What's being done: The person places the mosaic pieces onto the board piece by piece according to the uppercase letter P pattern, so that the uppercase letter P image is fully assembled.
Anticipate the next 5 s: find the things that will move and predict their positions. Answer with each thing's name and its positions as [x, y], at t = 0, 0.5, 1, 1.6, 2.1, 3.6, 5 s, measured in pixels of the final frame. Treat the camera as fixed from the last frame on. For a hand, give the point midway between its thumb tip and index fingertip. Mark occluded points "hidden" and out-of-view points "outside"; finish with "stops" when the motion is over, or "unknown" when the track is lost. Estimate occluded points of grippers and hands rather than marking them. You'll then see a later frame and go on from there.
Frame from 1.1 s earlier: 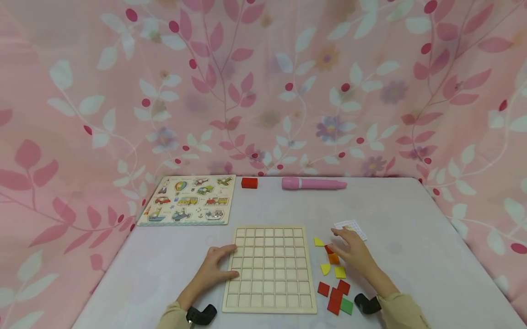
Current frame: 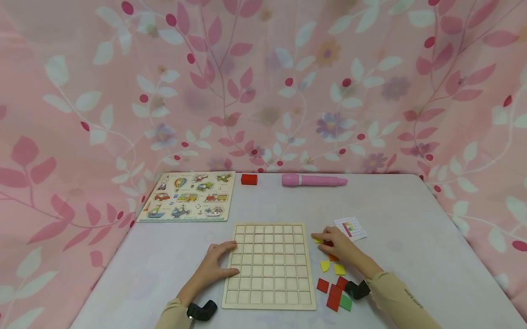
yellow mosaic tile: [317, 241] [318, 239] [319, 240] [320, 238] [307, 228] [277, 238] [276, 237]
right hand: [314, 243] [315, 240] [315, 242] [316, 239] [303, 230] [273, 238] [273, 240]

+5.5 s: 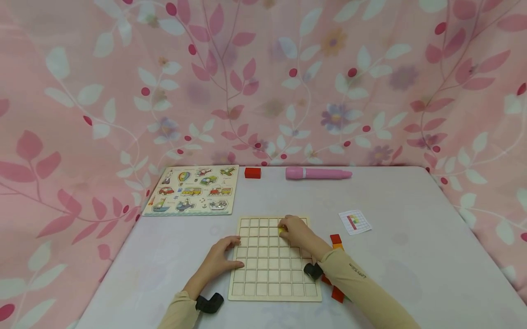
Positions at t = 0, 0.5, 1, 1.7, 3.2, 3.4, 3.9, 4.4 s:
orange square tile: [338, 246] [338, 246] [338, 246] [338, 248] [338, 248] [337, 246] [319, 235] [291, 227]
right hand: [277, 232] [284, 228] [315, 221] [334, 250] [336, 251] [334, 249] [317, 238] [289, 230]

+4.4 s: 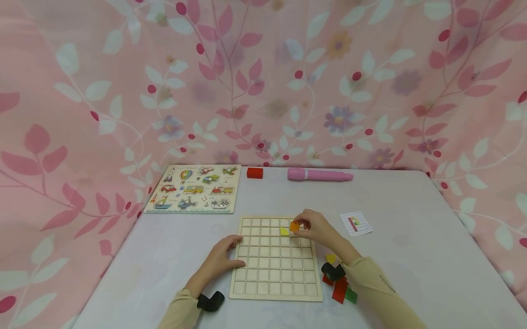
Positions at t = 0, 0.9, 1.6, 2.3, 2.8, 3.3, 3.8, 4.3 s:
orange square tile: [294, 227] [277, 231] stops
right hand: [292, 230] [272, 233] [271, 233] [272, 231] [282, 228] [305, 220] [331, 227] [335, 239]

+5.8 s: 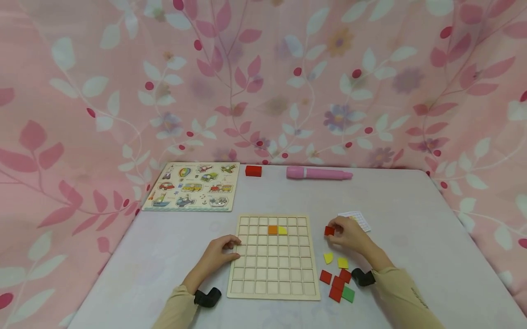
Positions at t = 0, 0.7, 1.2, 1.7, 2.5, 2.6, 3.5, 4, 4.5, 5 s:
red square tile: [329, 230] [306, 225] [288, 221] [271, 224] [262, 228] stops
right hand: [326, 235] [303, 228] [284, 224] [267, 227] [258, 231] [258, 231] [259, 230] [259, 229] [268, 223] [292, 225]

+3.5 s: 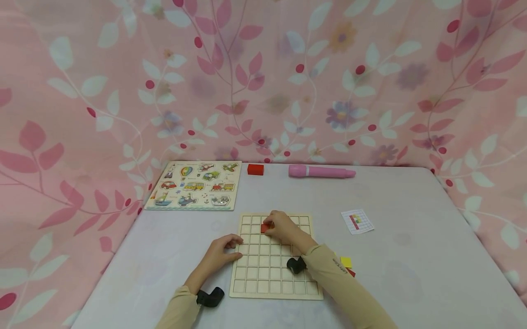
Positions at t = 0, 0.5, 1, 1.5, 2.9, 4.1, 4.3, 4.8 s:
right hand: [262, 229] [261, 228] [270, 222] [294, 225] [335, 292] [333, 296] [332, 297] [332, 290]

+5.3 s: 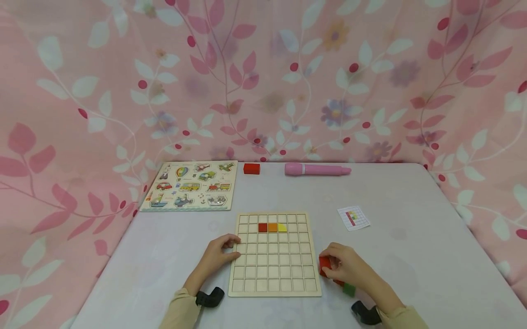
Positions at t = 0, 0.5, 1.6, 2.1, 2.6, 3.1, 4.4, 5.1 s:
red square tile: [324, 262] [305, 237] [265, 235] stops
right hand: [320, 265] [301, 240] [260, 237] [257, 239] [256, 241] [257, 239] [301, 230] [326, 266]

